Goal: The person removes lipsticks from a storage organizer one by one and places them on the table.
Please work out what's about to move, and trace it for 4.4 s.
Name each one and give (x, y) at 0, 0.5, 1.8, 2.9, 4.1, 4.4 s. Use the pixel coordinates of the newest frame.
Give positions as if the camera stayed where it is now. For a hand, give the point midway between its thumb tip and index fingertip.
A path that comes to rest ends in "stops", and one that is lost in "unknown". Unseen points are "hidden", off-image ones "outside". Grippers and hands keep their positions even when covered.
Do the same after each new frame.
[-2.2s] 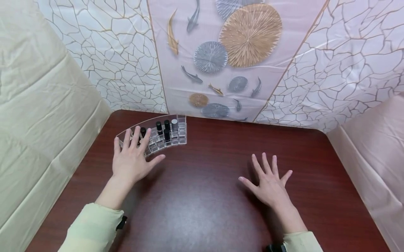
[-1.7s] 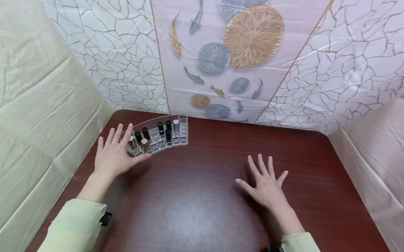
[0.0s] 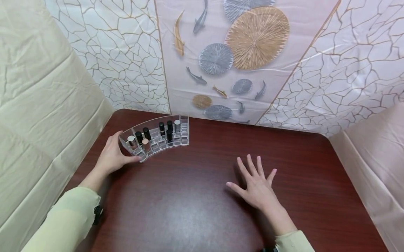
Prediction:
clear acrylic lipstick organizer: (155, 137) (156, 136) (184, 139) (209, 143) stops
silver-capped lipstick: (133, 142) (134, 141) (158, 139) (184, 139) stops
black lipstick tube: (140, 138) (141, 137) (165, 137) (192, 137) stops
left hand: (136, 144) (139, 143) (162, 141) (188, 139) stops

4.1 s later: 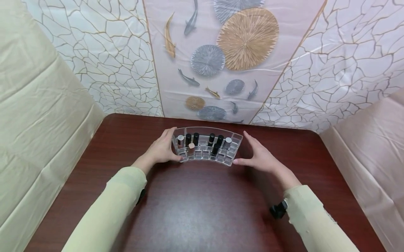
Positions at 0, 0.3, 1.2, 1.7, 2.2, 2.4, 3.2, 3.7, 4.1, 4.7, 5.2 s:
left hand: (185, 142) (185, 142) (183, 141) (181, 141) (178, 140) (176, 140) (174, 141) unknown

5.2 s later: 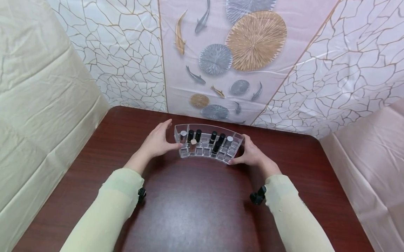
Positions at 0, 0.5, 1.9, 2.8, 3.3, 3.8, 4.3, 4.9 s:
silver-capped lipstick: (184, 136) (184, 136) (184, 136) (185, 136) (185, 135) (183, 131) (176, 132) (167, 146)
left hand: (181, 132) (183, 132) (189, 135) (190, 134) (190, 133) (189, 128) (181, 129) (172, 143)

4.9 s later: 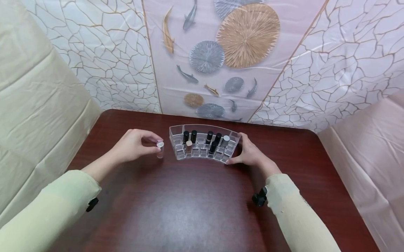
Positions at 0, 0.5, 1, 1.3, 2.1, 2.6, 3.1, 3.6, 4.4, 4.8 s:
silver-capped lipstick: (160, 149) (150, 163) (146, 169) (145, 172) stops
left hand: (166, 146) (155, 160) (151, 166) (150, 169) (148, 170) (150, 169) (158, 154) (172, 140) (186, 134) (189, 134)

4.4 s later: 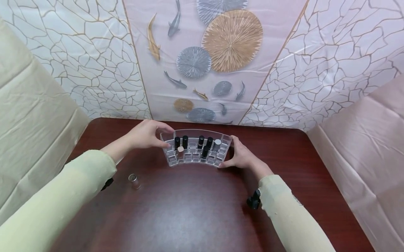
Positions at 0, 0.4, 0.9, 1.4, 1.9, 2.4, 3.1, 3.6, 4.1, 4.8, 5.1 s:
black lipstick tube: (177, 142) (177, 142) (177, 142) (177, 142) (177, 142) (175, 140) (166, 142) (160, 152) (158, 166) (153, 177) (152, 179)
left hand: (177, 139) (179, 139) (180, 140) (183, 141) (183, 142) (181, 138) (173, 140) (166, 150) (164, 164) (159, 175) (157, 177)

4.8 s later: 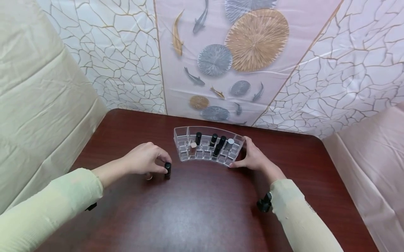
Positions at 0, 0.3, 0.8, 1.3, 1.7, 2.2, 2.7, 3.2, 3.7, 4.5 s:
left hand: (173, 169) (171, 171) (168, 173) (170, 173) (171, 171) (177, 162) (186, 150) (195, 141) (199, 139) (203, 138)

